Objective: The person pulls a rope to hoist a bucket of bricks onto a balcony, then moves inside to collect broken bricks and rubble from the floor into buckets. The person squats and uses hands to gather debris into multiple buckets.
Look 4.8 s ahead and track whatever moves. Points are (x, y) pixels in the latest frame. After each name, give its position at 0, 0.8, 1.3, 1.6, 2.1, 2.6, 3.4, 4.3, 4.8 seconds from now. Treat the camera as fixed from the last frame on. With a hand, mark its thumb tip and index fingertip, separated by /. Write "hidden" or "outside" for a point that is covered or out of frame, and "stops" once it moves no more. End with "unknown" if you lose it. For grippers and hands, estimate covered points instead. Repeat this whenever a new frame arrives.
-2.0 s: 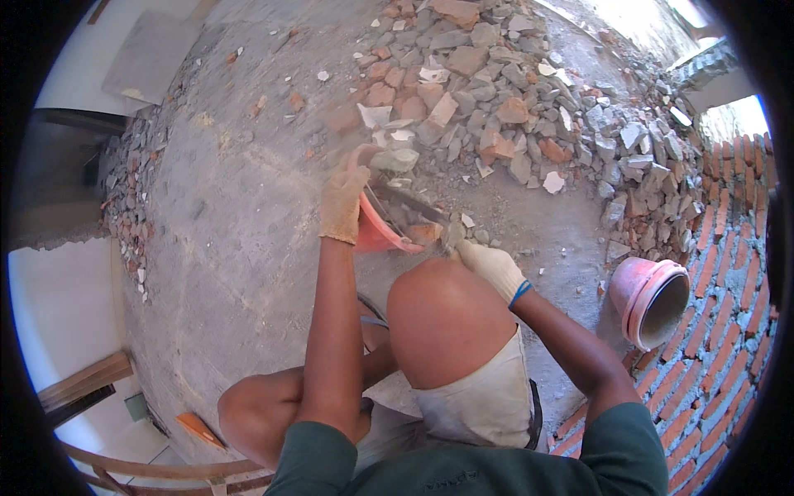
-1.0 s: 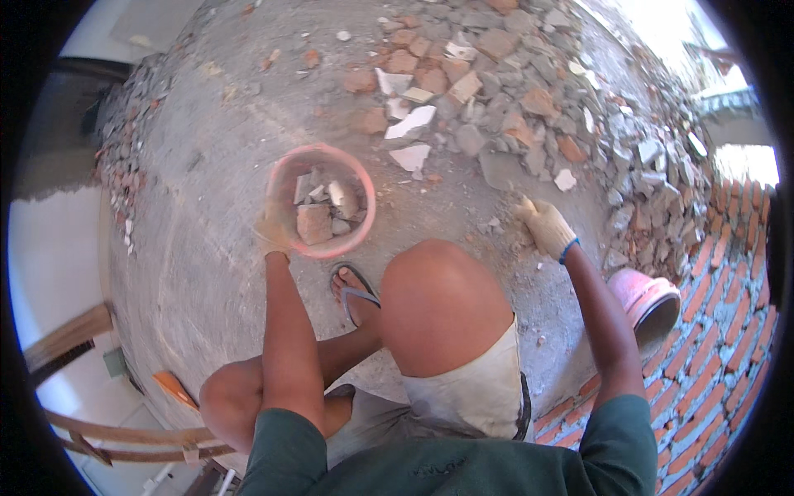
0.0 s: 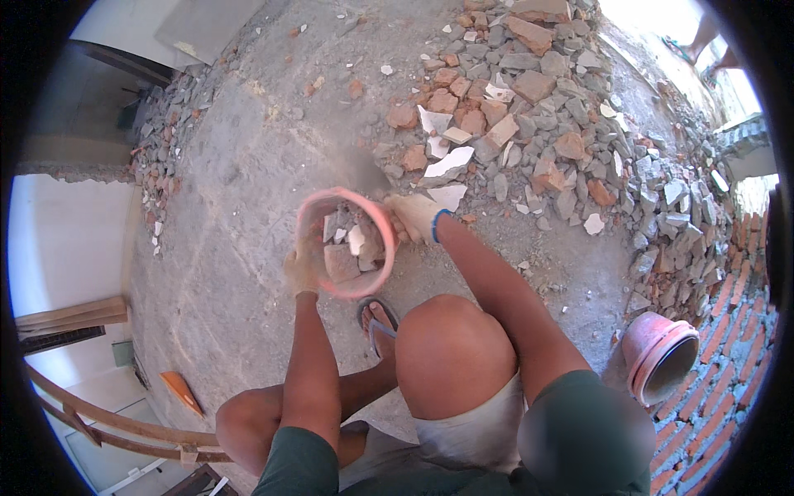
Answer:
pink plastic bucket: (346, 243) (389, 209) (382, 213) (372, 219) (391, 213) (393, 212) (378, 225) (406, 221) (403, 223)
metal trowel with wooden handle: (366, 176) (497, 188) (498, 211) (511, 244) (516, 214) (498, 187) (507, 205) (511, 231) (533, 203)
left hand: (307, 238)/(309, 248) (345, 189)/(352, 183) (344, 178)/(350, 184) (337, 193)/(341, 193) (353, 188)/(356, 192) (349, 186)/(351, 190) (334, 223)/(339, 220) (366, 208)/(364, 195) (365, 213)/(355, 208)
right hand: (390, 196)/(390, 211) (504, 222)/(517, 225) (514, 278)/(520, 277) (512, 279)/(520, 282) (535, 253)/(550, 255) (503, 262)/(512, 254) (518, 235)/(533, 242) (531, 289)/(536, 290) (556, 240)/(567, 245)

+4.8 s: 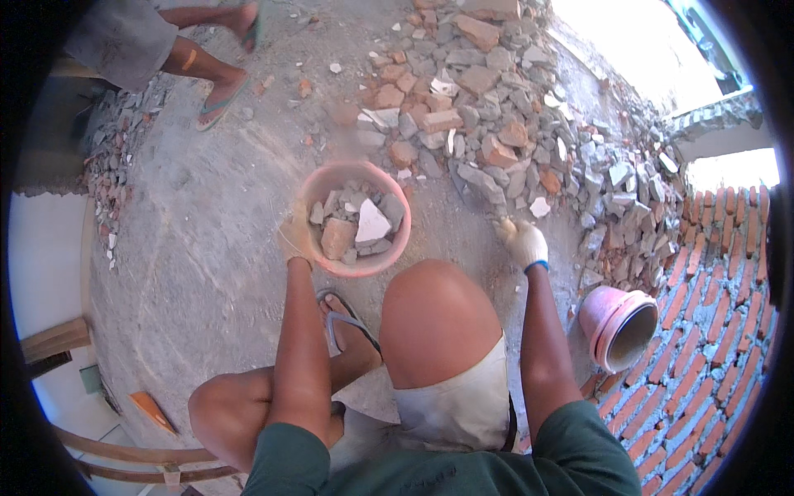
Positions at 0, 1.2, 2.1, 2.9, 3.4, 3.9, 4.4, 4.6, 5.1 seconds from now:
pink plastic bucket: (352, 219) (357, 217) (360, 218) (355, 217) (348, 215) (353, 211) (354, 212) (348, 214) (309, 198)
metal trowel with wooden handle: (478, 193) (448, 243) hidden (372, 194) (461, 232) (463, 185) (449, 181) (367, 198) (588, 220)
left hand: (315, 211)/(305, 207) (314, 206)/(319, 206) (322, 208)/(322, 214) (305, 214)/(308, 222) (295, 216)/(307, 210) (295, 210)/(303, 217) (298, 210)/(303, 215) (297, 209)/(306, 210) (275, 195)/(274, 194)
right hand: (502, 227)/(513, 232) (464, 269)/(476, 272) (448, 189)/(451, 177) (438, 223)/(454, 210) (485, 267)/(495, 274) (479, 207)/(491, 213) (492, 220)/(511, 220) (437, 219)/(453, 206) (574, 287)/(581, 287)

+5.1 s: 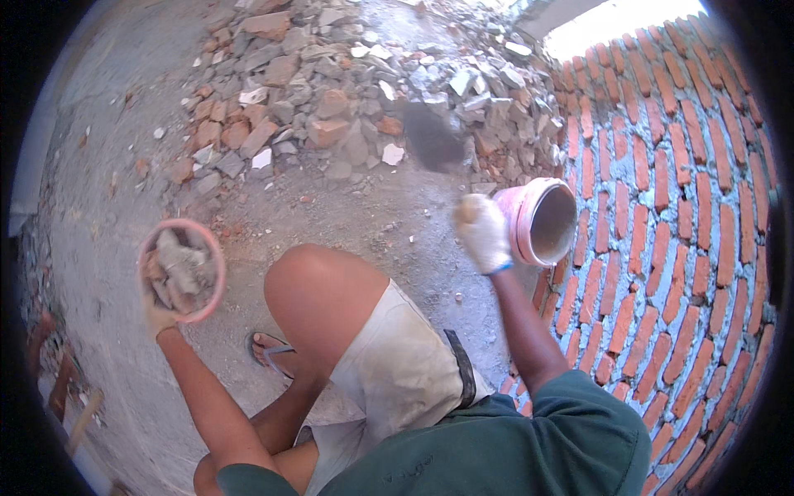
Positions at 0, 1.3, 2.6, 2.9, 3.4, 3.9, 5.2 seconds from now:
pink plastic bucket: (181, 270) (129, 285) stops
metal trowel with wooden handle: (434, 140) hidden (136, 216) (135, 228) (119, 232) (107, 235) (578, 122)
pale pink bucket with cement-coated interior: (541, 222) hidden (186, 302) (203, 282) (201, 281) (211, 266) (211, 252)
orange bucket with whitish rim: (552, 224) hidden (193, 285) (213, 266) (196, 282) (198, 269) (564, 258)
left hand: (157, 285)/(157, 284) (203, 149)/(195, 153) (172, 288)/(159, 284) (180, 286)/(188, 279) (181, 277)/(180, 265) (177, 275)/(186, 263) (181, 239)/(185, 232)
right hand: (454, 211)/(462, 206) (513, 233)/(521, 233) (188, 281)/(187, 275) (194, 283)/(196, 280) (197, 290)/(198, 287) (204, 305)/(205, 302) (588, 212)/(593, 204)

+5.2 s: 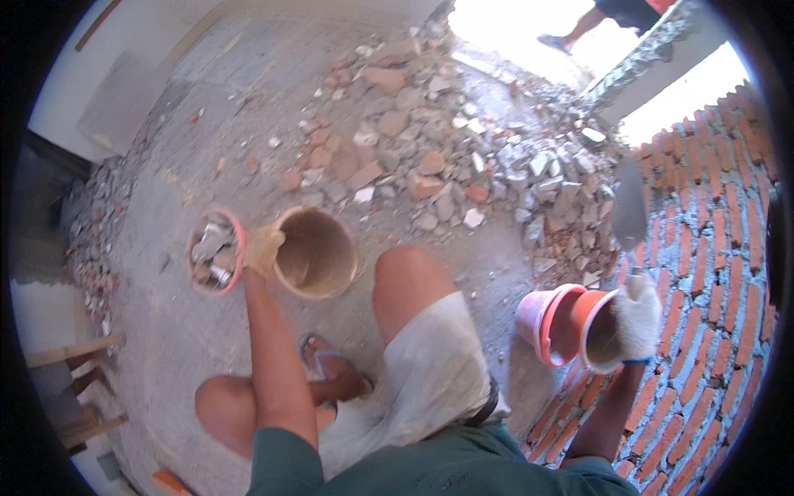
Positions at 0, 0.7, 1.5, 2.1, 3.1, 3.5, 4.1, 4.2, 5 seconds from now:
metal trowel with wooden handle: (630, 208) (494, 236) (504, 237) (438, 223) (396, 209) (461, 242) (364, 240) (346, 225) (383, 219)
pale pink bucket with cement-coated interior: (313, 253) (286, 233) (319, 233) (318, 234) (328, 229) (324, 234) (321, 239) (324, 240) (328, 234)
orange bucket with whitish rim: (604, 331) (576, 338) stops
left hand: (284, 236)/(288, 232) (294, 264)/(279, 267) (300, 214)/(293, 216) (305, 197)/(306, 200) (327, 170)/(321, 178) (316, 179)/(321, 181) (312, 188)/(316, 183) (309, 189)/(314, 185) (318, 182)/(318, 191)
right hand: (629, 288)/(634, 282) (478, 274)/(487, 273) (488, 267)/(493, 269) (431, 256)/(439, 257) (410, 258)/(418, 260) (446, 285)/(453, 289) (370, 265)/(381, 265) (365, 263)/(377, 262) (386, 263)/(393, 260)

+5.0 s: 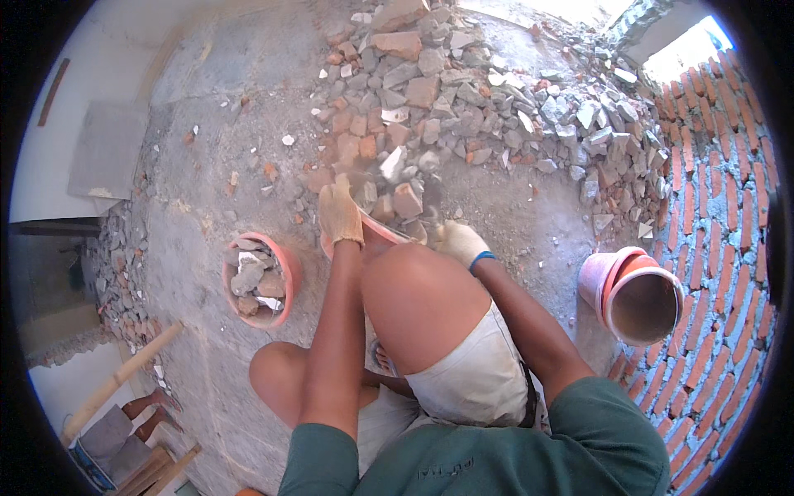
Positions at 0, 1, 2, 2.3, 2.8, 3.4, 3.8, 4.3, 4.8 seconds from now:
metal trowel with wooden handle: (428, 201) (462, 256) (444, 209) (438, 194) (333, 209) (396, 174) (406, 190) (424, 207) (394, 201)
pale pink bucket with cement-coated interior: (375, 232) (372, 223) (345, 268) (340, 282) (342, 276) (337, 262) (353, 227) stops
left hand: (350, 178)/(350, 186) (343, 213)/(340, 214) (317, 302)/(322, 304) (316, 323)/(323, 321) (323, 314)/(331, 315) (318, 276)/(312, 271) (327, 225)/(325, 224) (327, 210)/(327, 210) (316, 214)/(317, 210)
right hand: (441, 247)/(447, 243) (453, 296)/(460, 297) (479, 263)/(487, 262) (464, 236)/(476, 237) (366, 222)/(378, 234) (429, 202)/(445, 203) (454, 238)/(461, 227) (437, 239)/(446, 236) (430, 248)/(436, 243)

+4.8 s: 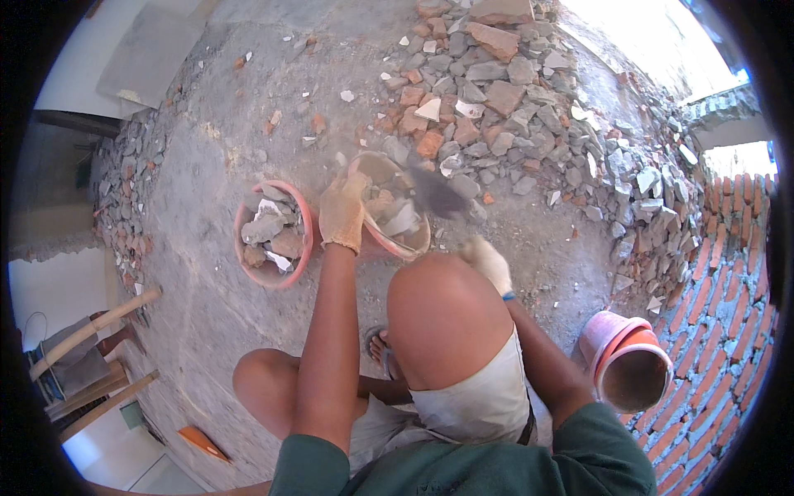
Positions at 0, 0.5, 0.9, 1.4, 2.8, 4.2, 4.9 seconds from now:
metal trowel with wooden handle: (437, 195) (455, 213) (413, 192) (518, 207) (449, 198) (412, 194) (498, 198)
pale pink bucket with cement-coated interior: (385, 208) (383, 209) (390, 211) (381, 208) (376, 214) (367, 230) (350, 274)
left hand: (356, 184)/(357, 179) (364, 168)/(365, 167) (354, 179)/(352, 168) (358, 171)/(355, 162) (359, 180)/(354, 174) (321, 253)/(322, 235) (305, 309)/(311, 311)
right hand: (458, 254)/(465, 251) (463, 243)/(470, 245) (434, 257)/(441, 251) (507, 245)/(508, 255) (470, 261)/(474, 264) (447, 261)/(451, 244) (502, 254)/(503, 257)

